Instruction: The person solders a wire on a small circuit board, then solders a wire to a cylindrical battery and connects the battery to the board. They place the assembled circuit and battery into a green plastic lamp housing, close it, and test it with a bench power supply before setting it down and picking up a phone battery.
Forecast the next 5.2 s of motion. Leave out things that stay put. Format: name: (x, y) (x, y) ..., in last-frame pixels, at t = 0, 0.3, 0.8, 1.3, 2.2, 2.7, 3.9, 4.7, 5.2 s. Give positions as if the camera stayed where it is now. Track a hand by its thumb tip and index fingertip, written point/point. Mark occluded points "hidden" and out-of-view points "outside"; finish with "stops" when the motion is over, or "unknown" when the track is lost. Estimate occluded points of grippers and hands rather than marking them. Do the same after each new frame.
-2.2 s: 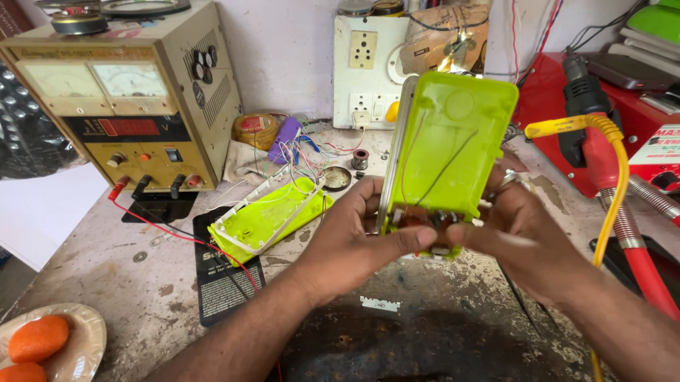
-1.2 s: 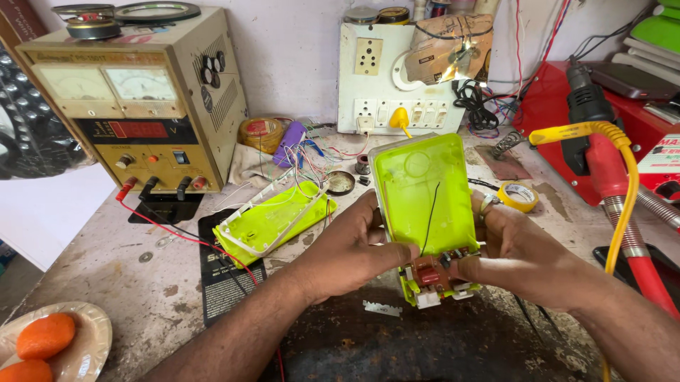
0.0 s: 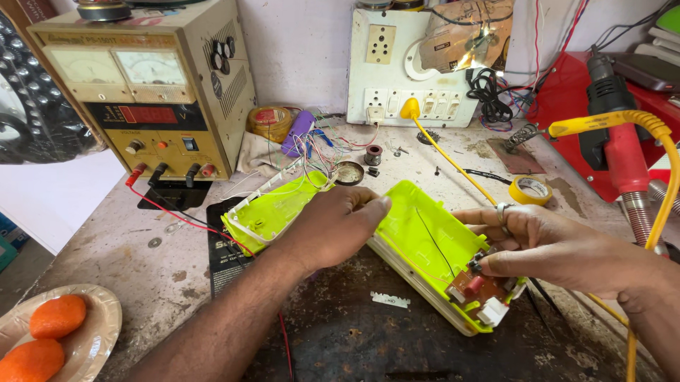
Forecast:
green lamp housing with white base: (441, 258) (435, 270) (437, 267) (442, 266) (443, 264) (439, 265) (442, 238) (448, 240) (435, 230)
small brown circuit board: (480, 289) (490, 297) (485, 288) (497, 282) (500, 283) (498, 283) (491, 258) (500, 255) (481, 252)
white plastic frame: (274, 207) (274, 207) (274, 207) (274, 207) (293, 204) (284, 211) stops
thin light-colored wire: hidden hidden hidden hidden hidden hidden (272, 169) (273, 154) (259, 139)
left hand: (386, 205)/(379, 209) (374, 208)/(361, 221) (298, 191)/(267, 161) (285, 211)/(271, 204) (274, 202)/(279, 196) (282, 206)/(293, 188) (262, 177)/(263, 170) (252, 154)/(250, 154) (247, 131)/(253, 132)
right hand: (487, 260)/(452, 222) (489, 263)/(456, 229) (466, 325)/(448, 207) (474, 321)/(450, 216) (477, 324)/(453, 217) (484, 323)/(457, 221) (457, 280)/(455, 194) (468, 247)/(473, 171) (468, 248)/(479, 183)

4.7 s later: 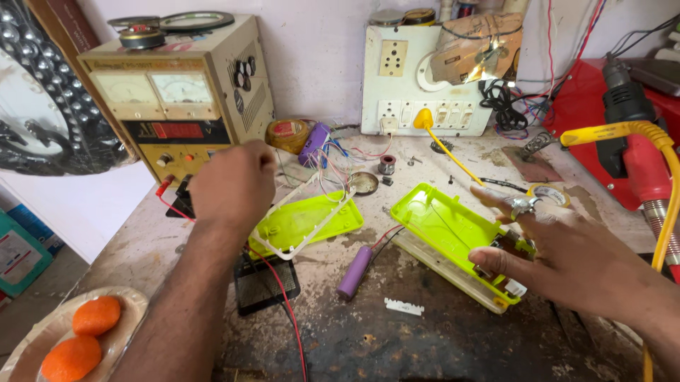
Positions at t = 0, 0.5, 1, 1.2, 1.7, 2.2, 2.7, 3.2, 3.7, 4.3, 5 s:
green lamp housing with white base: (457, 246) (444, 237) (444, 237) (444, 237) (444, 237) (444, 237) (444, 237) (444, 237) (444, 237) (444, 237) (461, 230)
small brown circuit board: (506, 260) (487, 257) (487, 257) (487, 257) (487, 257) (487, 257) (487, 257) (487, 257) (487, 257) (487, 257) (508, 230)
white plastic frame: (302, 215) (300, 214) (288, 215) stops
thin light-colored wire: (289, 164) (276, 151) hidden hidden hidden hidden hidden (377, 201) (410, 213) (416, 196) (451, 233)
left hand: (269, 165)/(268, 165) (265, 143)/(271, 145) (376, 205)/(380, 141) (388, 207)/(382, 186) (320, 171)/(268, 130) (377, 205)/(380, 184) (380, 219)/(402, 196) (388, 210)/(397, 199) (387, 211)/(387, 202) (399, 194)/(399, 189) (424, 223)/(421, 217)
right hand: (477, 253)/(481, 179) (478, 254)/(488, 191) (496, 217)/(485, 197) (486, 219)/(484, 205) (460, 233)/(450, 202) (414, 208)/(418, 193) (416, 238)/(418, 224) (414, 229)/(420, 226) (423, 213)/(426, 213) (430, 212)/(436, 208) (473, 254)/(470, 217)

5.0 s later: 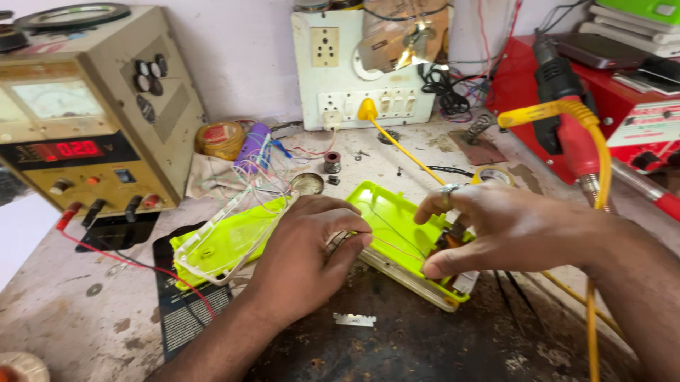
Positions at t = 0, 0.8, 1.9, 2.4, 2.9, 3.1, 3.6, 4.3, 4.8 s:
green lamp housing with white base: (406, 244) (405, 245) (396, 249) (407, 254) (399, 248) (388, 256) stops
thin light-colored wire: (395, 248) (397, 238) (385, 238) (395, 240) (390, 235) (391, 237) (383, 239) (374, 221) (380, 226)
left hand: (363, 241)/(360, 234) (361, 233)/(360, 229) (364, 239)/(352, 200) (379, 241)/(380, 219) (375, 232)/(377, 225) (367, 238)/(375, 228) (364, 230)/(372, 218) (353, 211)/(358, 192) (365, 225)/(370, 195)
right hand: (420, 274)/(417, 224) (440, 270)/(414, 226) (411, 256)/(420, 240) (419, 257)/(423, 240) (412, 246)/(402, 236) (409, 253)/(403, 244) (406, 255)/(406, 247) (394, 248)/(387, 233) (389, 245)/(391, 232)

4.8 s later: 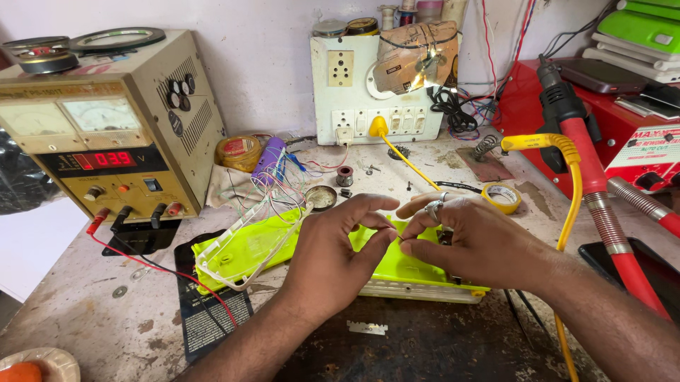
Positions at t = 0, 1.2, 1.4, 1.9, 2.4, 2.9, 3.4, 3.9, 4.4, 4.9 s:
green lamp housing with white base: (404, 265) (404, 265) (420, 255) (426, 257) (430, 255) (426, 254) (428, 258) (431, 260) (435, 260) (436, 262)
small brown circuit board: hidden (459, 255) (463, 254) (469, 253) (470, 260) (468, 257) (473, 265) (475, 268) stops
left hand: (385, 235)/(390, 207) (414, 273)/(408, 246) (423, 285)/(420, 266) (428, 288)/(419, 276) (432, 285)/(423, 273) (438, 301)/(451, 264) (433, 318)/(452, 279) stops
right hand: (406, 253)/(407, 242) (449, 267)/(438, 234) (452, 276)/(439, 236) (452, 280)/(455, 251) (458, 238)/(453, 221) (462, 223)/(445, 230) (476, 223)/(450, 222) (492, 253)/(462, 229) (482, 264)/(457, 240) (478, 267)/(463, 241)

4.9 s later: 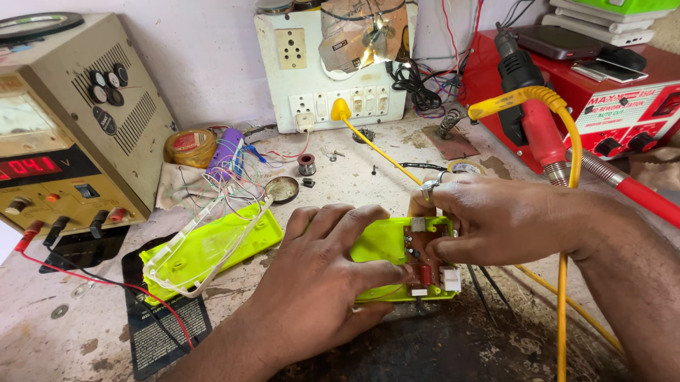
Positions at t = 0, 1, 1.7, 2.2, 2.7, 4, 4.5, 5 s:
green lamp housing with white base: (382, 253) (380, 251) (375, 247) (362, 246) (358, 245) (356, 243) (348, 234) (350, 238)
small brown circuit board: (428, 258) (429, 260) (423, 251) (408, 243) (404, 241) (398, 235) (395, 228) (396, 234)
left hand: (383, 313)/(403, 274) (378, 312)/(401, 271) (379, 300)/(393, 258) (375, 296)/(386, 251) (373, 295)/(385, 249) (364, 287)/(377, 245) stops
right hand: (431, 253)/(417, 225) (407, 242)/(417, 231) (401, 232)/(397, 211) (391, 224)/(391, 218) (389, 202)/(394, 200) (635, 116)/(574, 79) unknown

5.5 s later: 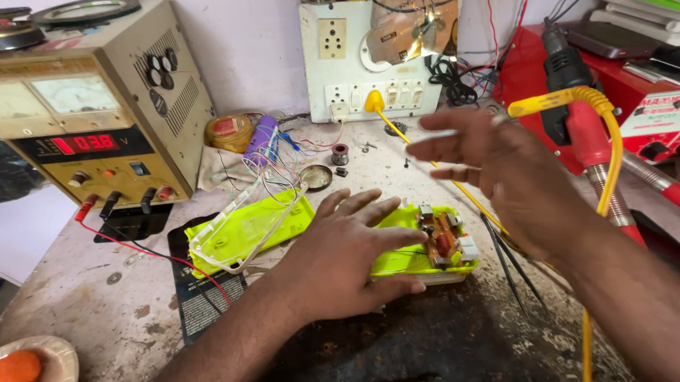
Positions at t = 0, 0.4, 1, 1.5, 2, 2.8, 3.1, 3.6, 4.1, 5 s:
flat silver phone battery with yellow edge: hidden hidden hidden hidden (77, 264) (77, 264) (77, 264) (69, 248) (417, 166) (387, 183)
left hand: (421, 290)/(422, 237) (393, 232)/(384, 215) (383, 218)/(373, 206) (362, 196)/(363, 183) (346, 185)/(343, 171) (153, 165)/(166, 146) (55, 260)/(8, 226) (68, 260)/(23, 249) (425, 194)/(411, 174) (368, 211)/(384, 186)
right hand: (488, 117)/(430, 127) (397, 203)/(396, 190) (421, 183)/(426, 169) (433, 188)/(442, 173) (434, 192)/(443, 174) (440, 198)/(449, 182) (439, 194)/(450, 176) (444, 196)/(455, 177) (432, 199)/(429, 183) (400, 218)/(396, 187)

